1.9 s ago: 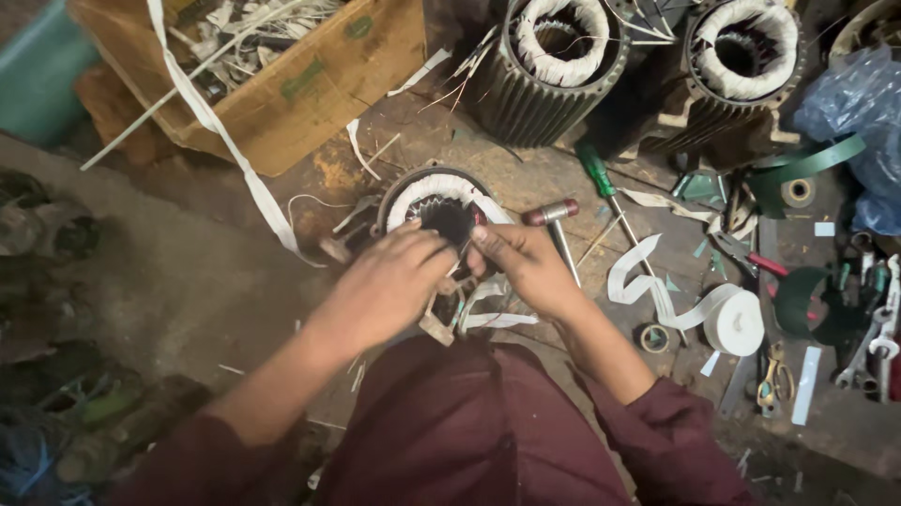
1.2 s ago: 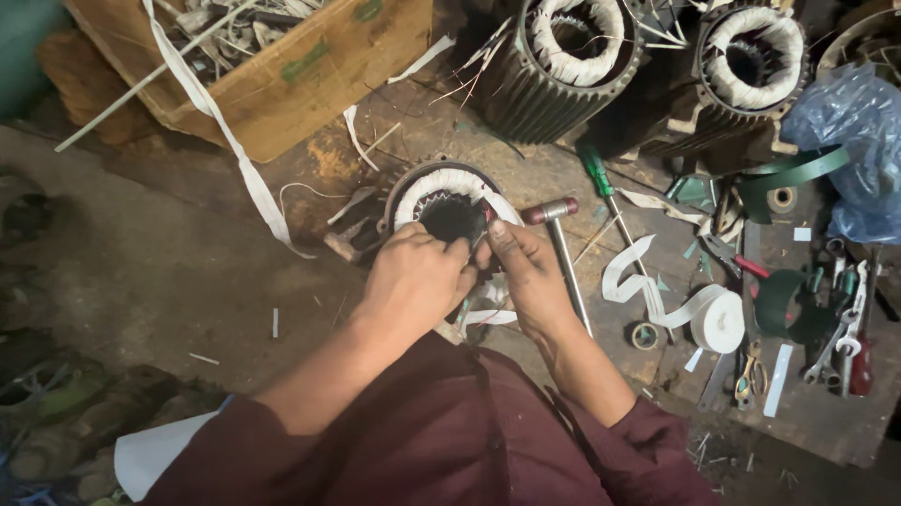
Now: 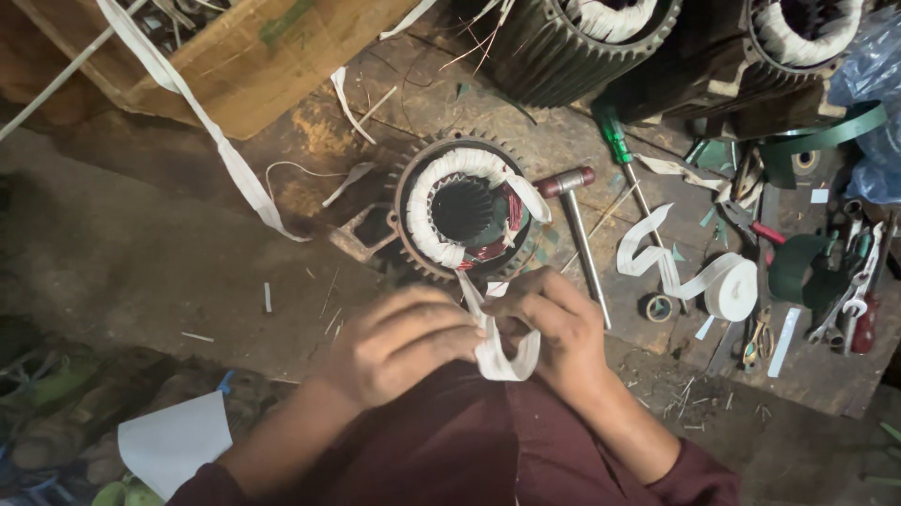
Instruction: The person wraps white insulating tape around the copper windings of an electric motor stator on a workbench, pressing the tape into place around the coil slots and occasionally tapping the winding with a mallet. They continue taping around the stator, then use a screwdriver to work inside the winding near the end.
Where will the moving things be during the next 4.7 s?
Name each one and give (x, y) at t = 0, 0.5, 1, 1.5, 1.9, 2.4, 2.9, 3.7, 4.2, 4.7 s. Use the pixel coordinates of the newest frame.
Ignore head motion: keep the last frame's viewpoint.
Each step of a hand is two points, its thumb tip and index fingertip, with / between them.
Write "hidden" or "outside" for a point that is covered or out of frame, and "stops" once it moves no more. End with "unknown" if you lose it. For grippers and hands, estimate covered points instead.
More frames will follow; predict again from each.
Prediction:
white cloth tape strip: (501, 368) (545, 294) (495, 248) (508, 284) (508, 268) (463, 263) (466, 254) (470, 246) (502, 146) (485, 181)
left hand: (462, 358)/(474, 331) (459, 297)/(476, 279) (472, 279)/(471, 236) (464, 271)/(469, 273) (449, 270)/(461, 265) (440, 268)/(458, 249) (448, 259)/(446, 258) (452, 266)/(458, 248) (445, 257)/(449, 235) (473, 250)/(453, 239)
right hand: (502, 326)/(493, 305) (517, 283)/(527, 275) (514, 254)/(506, 227) (543, 264)/(547, 263) (564, 235)/(569, 236) (524, 274)/(501, 237) (523, 214)/(509, 182) (481, 213)/(466, 195) (473, 237)/(465, 206) (496, 335)/(486, 322)

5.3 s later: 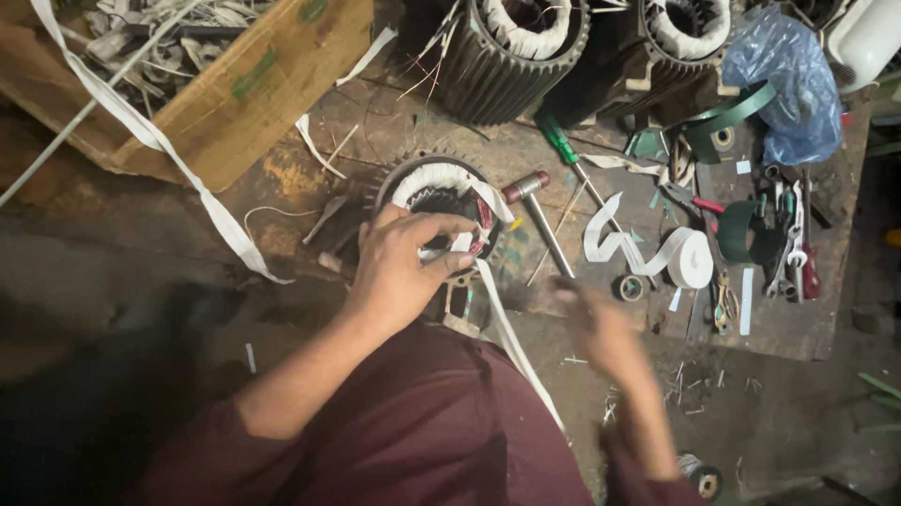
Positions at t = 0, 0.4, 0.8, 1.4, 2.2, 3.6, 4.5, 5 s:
white cloth tape strip: (510, 335) (530, 291) (521, 287) (546, 303) (474, 284) (447, 297) (477, 289) (509, 264)
red-faced mallet with steel handle: (538, 218) (538, 218) (538, 218) (538, 218) (624, 285) (516, 223) (534, 192) (541, 203)
left hand: (466, 259)/(466, 232) (470, 259)/(457, 240) (494, 253)/(470, 247) (487, 287)/(486, 269) (408, 262)/(423, 280) (406, 276)/(410, 278) (463, 315)/(450, 312) (480, 265)/(467, 239)
right hand: (571, 304)/(563, 278) (589, 332)/(572, 346) (540, 338)/(551, 340) (645, 376)/(649, 379) (584, 270)/(577, 247) (554, 236)/(524, 203) (558, 216)/(551, 197) (516, 266)/(499, 286)

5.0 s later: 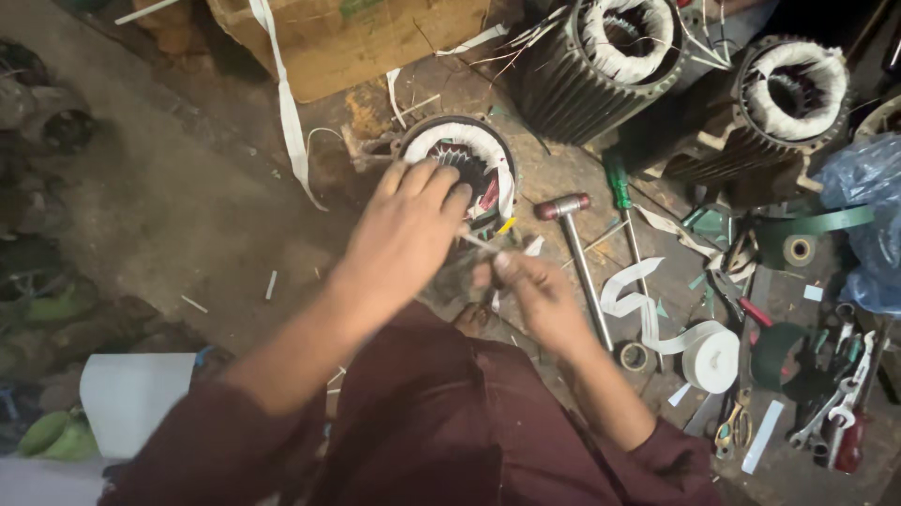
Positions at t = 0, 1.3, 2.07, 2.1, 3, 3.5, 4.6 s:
white cloth tape strip: (493, 250) (447, 292) (447, 294) (447, 294) (466, 220) (468, 206) (615, 300)
finned motor stator with partly taped winding: (456, 176) (445, 161) (445, 161) (445, 161) (448, 157) (447, 154) (446, 164)
left hand: (459, 229)/(458, 200) (419, 278)/(442, 256) (413, 236)/(418, 220) (412, 236)/(417, 221) (425, 209)/(434, 190) (449, 218)/(445, 183) (437, 196)/(443, 189)
right hand: (503, 260)/(480, 275) (472, 276)/(455, 240) (455, 274)/(455, 248) (457, 273)/(457, 249) (474, 203)/(485, 188) (478, 199)/(489, 179) (790, 403)/(821, 394)

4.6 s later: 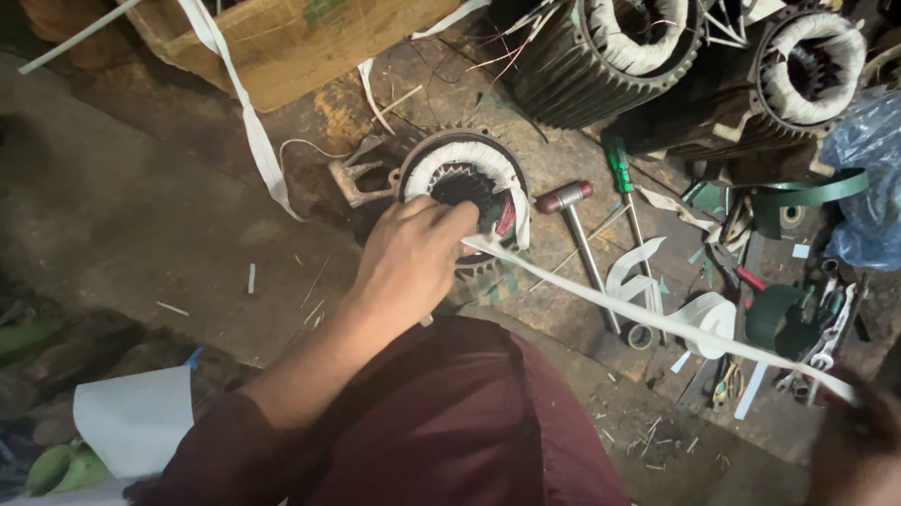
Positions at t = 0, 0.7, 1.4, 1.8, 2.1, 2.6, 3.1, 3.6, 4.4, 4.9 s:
white cloth tape strip: (641, 315) (481, 264) (481, 243) (571, 218) (518, 196) (475, 224) (481, 239) (524, 204) (551, 315) (643, 335)
left hand: (456, 236)/(464, 232) (442, 241)/(468, 220) (454, 246)/(474, 222) (446, 237)/(460, 214) (457, 243)/(460, 223) (457, 243)/(462, 218) (462, 231)/(453, 220) (473, 238)/(468, 227) (480, 220)/(465, 223) (476, 256)/(461, 218)
right hand: (796, 383)/(824, 374) (627, 288)/(643, 247) (509, 245)/(488, 211) (619, 225)/(603, 191) (573, 209)/(556, 184) (531, 203)/(492, 165) (498, 223)/(464, 191) (550, 312)/(554, 294) (635, 369)/(634, 335) (691, 388)/(657, 383)

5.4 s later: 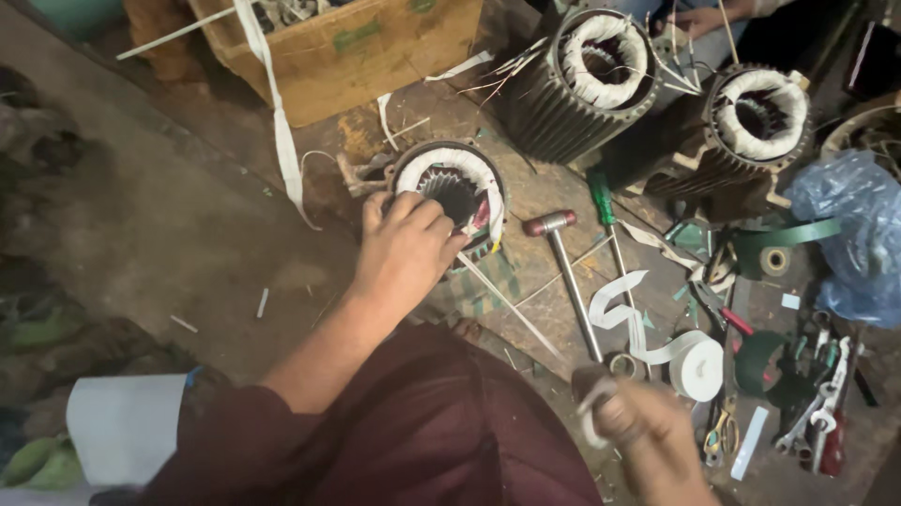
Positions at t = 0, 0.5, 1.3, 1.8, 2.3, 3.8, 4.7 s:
white cloth tape strip: (518, 312) (532, 329) (454, 275) (407, 240) (402, 241) (434, 290) (439, 282)
red-faced mallet with steel handle: (560, 256) (560, 256) (560, 241) (509, 306) (488, 231) (533, 236) (533, 236)
finned motor stator with partly taped winding: (448, 197) (443, 192) (443, 192) (446, 193) (439, 192) (431, 185) (431, 185)
left hand: (462, 241)/(445, 235) (479, 295)/(489, 269) (432, 309)/(430, 301) (409, 299)/(413, 295) (400, 292)/(398, 292) (408, 308)/(422, 288) (392, 257)/(406, 237)
right hand: (593, 403)/(579, 398) (614, 465)/(600, 453) (560, 268)/(574, 234) (502, 293)/(476, 255) (508, 276)/(495, 237) (432, 311)/(442, 273) (436, 280)/(443, 270)

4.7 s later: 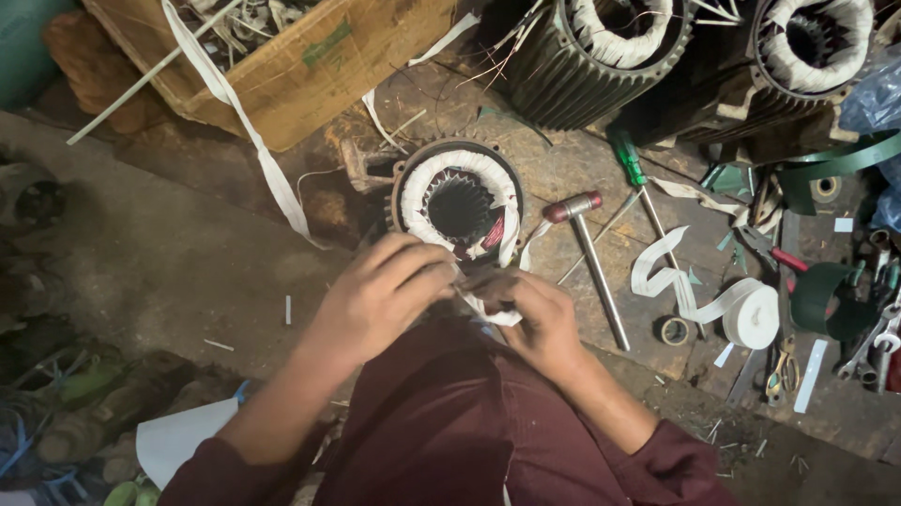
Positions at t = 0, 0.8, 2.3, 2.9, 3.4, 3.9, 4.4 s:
white cloth tape strip: (490, 312) (488, 234) (507, 259) (528, 232) (491, 222) (500, 192) (558, 283)
left hand: (434, 298)/(447, 276) (471, 263)/(471, 221) (458, 252)/(465, 237) (457, 241)/(455, 230) (465, 238)/(454, 229) (473, 240)/(452, 227) (483, 243)/(465, 211)
right hand: (482, 303)/(490, 295) (492, 239)/(512, 221) (656, 206)/(638, 207) (645, 204)/(659, 191) (518, 181)/(490, 169) (529, 274)/(491, 241) (648, 348)/(666, 297)

